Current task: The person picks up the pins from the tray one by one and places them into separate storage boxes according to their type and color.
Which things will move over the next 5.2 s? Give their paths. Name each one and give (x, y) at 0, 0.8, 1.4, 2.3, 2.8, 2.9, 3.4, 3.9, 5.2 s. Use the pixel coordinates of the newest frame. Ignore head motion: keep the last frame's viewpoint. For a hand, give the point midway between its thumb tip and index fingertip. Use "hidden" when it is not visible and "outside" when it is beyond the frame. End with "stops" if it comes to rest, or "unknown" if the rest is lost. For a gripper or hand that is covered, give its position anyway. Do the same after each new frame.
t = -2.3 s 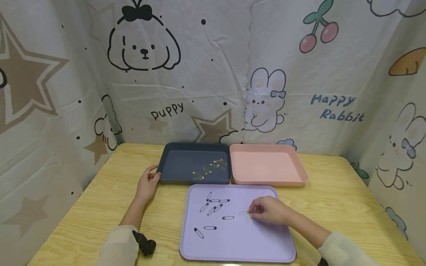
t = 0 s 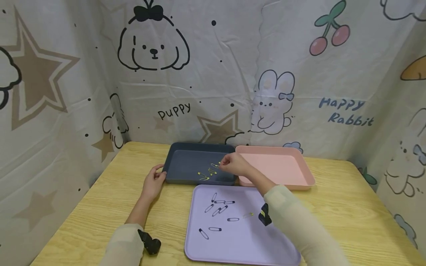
yellow safety pin: (215, 166) (205, 164) (202, 166) (202, 172) stops
right hand: (220, 167) (209, 165) (206, 168) (213, 165) (221, 170) (223, 171) (234, 178) (246, 186) (251, 212)

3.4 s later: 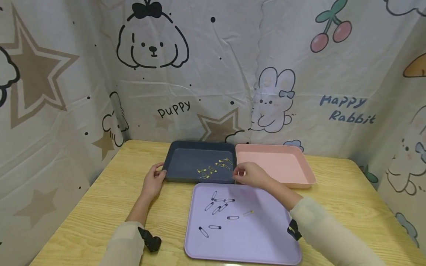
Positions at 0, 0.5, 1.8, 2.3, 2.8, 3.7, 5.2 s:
yellow safety pin: (248, 212) (248, 212) (248, 213) (247, 212) (249, 209) (243, 181) (219, 159)
right hand: (233, 176) (245, 185) (251, 210) (252, 211) (253, 207) (247, 184) (224, 161)

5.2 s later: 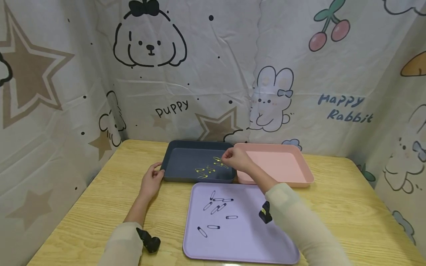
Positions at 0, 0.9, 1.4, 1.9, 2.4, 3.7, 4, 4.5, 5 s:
yellow safety pin: (218, 159) (211, 156) (211, 160) (209, 162) (209, 167) hidden hidden hidden hidden
right hand: (222, 160) (214, 157) (214, 160) (213, 161) (213, 161) (234, 150) (246, 149) (277, 152) (306, 158)

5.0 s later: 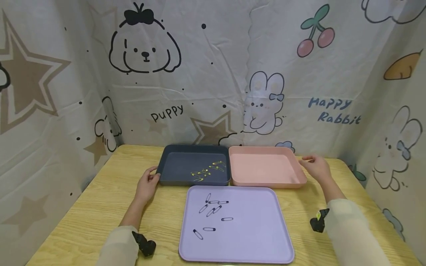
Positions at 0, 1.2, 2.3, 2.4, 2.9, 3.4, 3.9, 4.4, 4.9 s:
black safety pin: (198, 234) (198, 234) (198, 234) (198, 234) (198, 234) (198, 234) (200, 233) (203, 223) (210, 197)
left hand: (159, 169) (158, 167) (185, 177) (190, 182) (198, 217) (193, 228) (196, 229) (197, 220) (204, 196)
right hand: (299, 159) (296, 169) stops

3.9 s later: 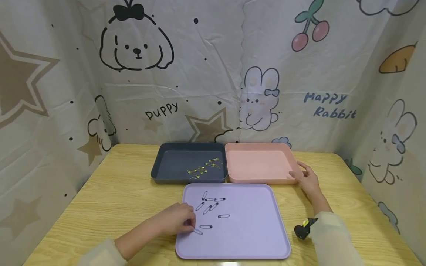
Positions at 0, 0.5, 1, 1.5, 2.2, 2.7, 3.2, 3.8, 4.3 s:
black safety pin: (197, 231) (200, 221) (206, 195) (217, 177) (230, 162) (234, 161) (241, 161) (246, 162) (246, 162)
left hand: (192, 227) (193, 218) (200, 194) (213, 177) (223, 164) (228, 163) (235, 164) (240, 164) (241, 164)

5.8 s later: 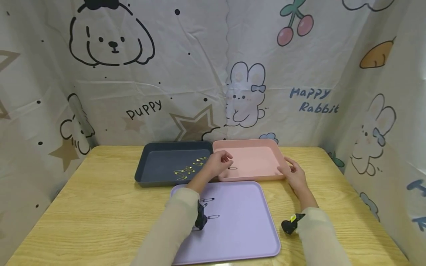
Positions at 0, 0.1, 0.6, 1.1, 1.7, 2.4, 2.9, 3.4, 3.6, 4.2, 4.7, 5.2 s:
black safety pin: (195, 229) (195, 229) (195, 229) (195, 229) (195, 229) (196, 229) (197, 227) (204, 205) (208, 196) (219, 175) (227, 162) (229, 158)
left hand: (231, 160) (231, 160) (224, 168) (212, 186) (194, 223) (191, 227) (191, 224) (198, 204) (202, 196) (214, 175) (221, 163) (225, 161)

